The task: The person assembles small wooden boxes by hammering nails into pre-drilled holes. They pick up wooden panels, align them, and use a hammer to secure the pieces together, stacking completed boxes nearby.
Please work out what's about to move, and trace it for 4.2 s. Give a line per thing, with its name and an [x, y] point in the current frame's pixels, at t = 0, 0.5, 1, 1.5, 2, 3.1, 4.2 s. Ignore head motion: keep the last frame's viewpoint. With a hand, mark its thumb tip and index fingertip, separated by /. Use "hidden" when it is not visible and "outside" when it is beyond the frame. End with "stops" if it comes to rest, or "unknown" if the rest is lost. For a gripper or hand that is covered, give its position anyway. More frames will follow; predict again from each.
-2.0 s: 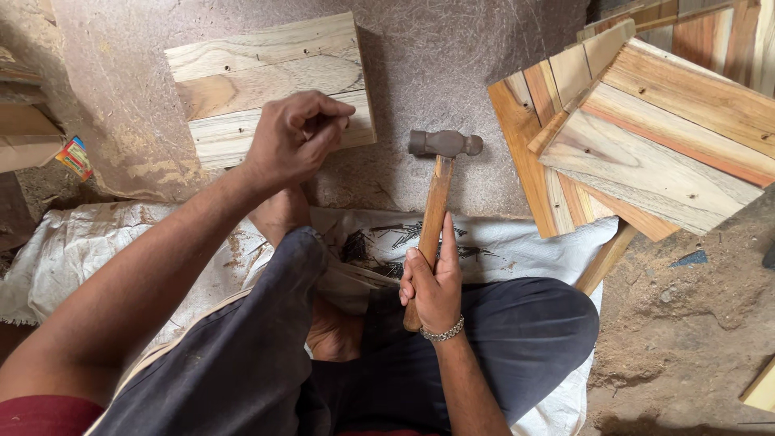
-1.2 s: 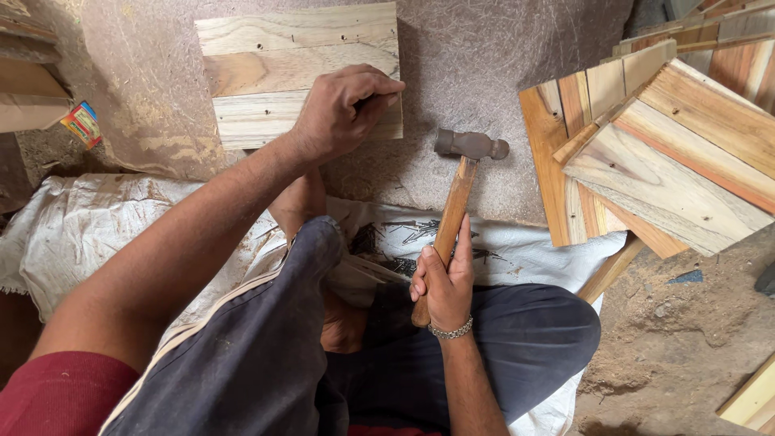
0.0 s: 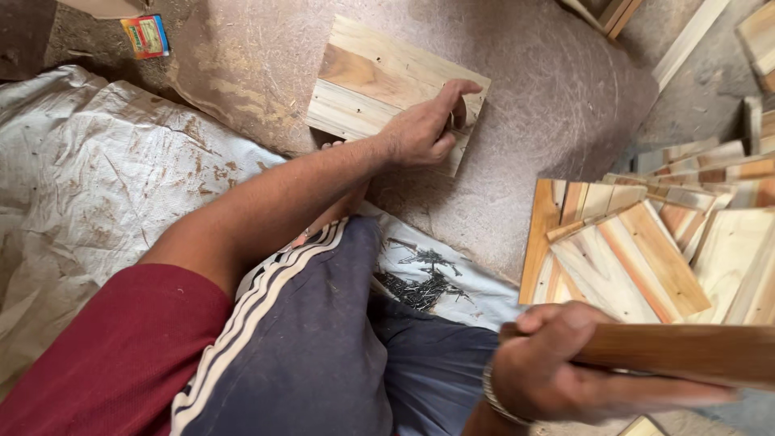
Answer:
ball-peen hammer with wooden handle: [702, 354] [599, 288] [537, 249] [474, 251] [471, 248] [468, 258] [480, 264]
left hand: [443, 132]/[475, 85] [453, 123]/[466, 91] [455, 127]/[465, 103] [426, 77]/[412, 62] [391, 199]/[386, 148] [406, 200]/[399, 158] [475, 73]/[479, 72]
right hand: [547, 301]/[628, 309] [700, 313]/outside [468, 271]/[522, 264] [445, 270]/[485, 258] [444, 262]/[482, 249] [483, 91]/[488, 82] [463, 287]/[450, 268]

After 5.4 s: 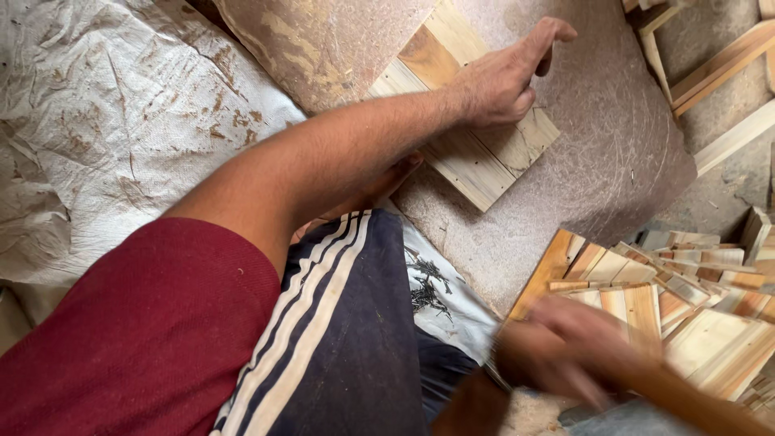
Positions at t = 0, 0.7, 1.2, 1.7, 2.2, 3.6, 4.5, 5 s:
ball-peen hammer with wooden handle: [678, 397] [562, 313] [518, 281] [469, 270] [468, 271] [474, 275] [508, 118] [601, 141]
left hand: [520, 79]/[570, 29] [526, 63]/[560, 29] [529, 109]/[561, 67] [393, 205]/[404, 149] [418, 193]/[419, 152] [477, 36]/[484, 23] [476, 33]/outside [456, 17]/outside
right hand: [606, 322]/[618, 283] [542, 255]/[555, 255] [467, 288]/[454, 298] [427, 283]/[422, 289] [464, 288]/[486, 290] [456, 295]/[443, 274] [471, 179]/[514, 140] [521, 177]/[581, 145]

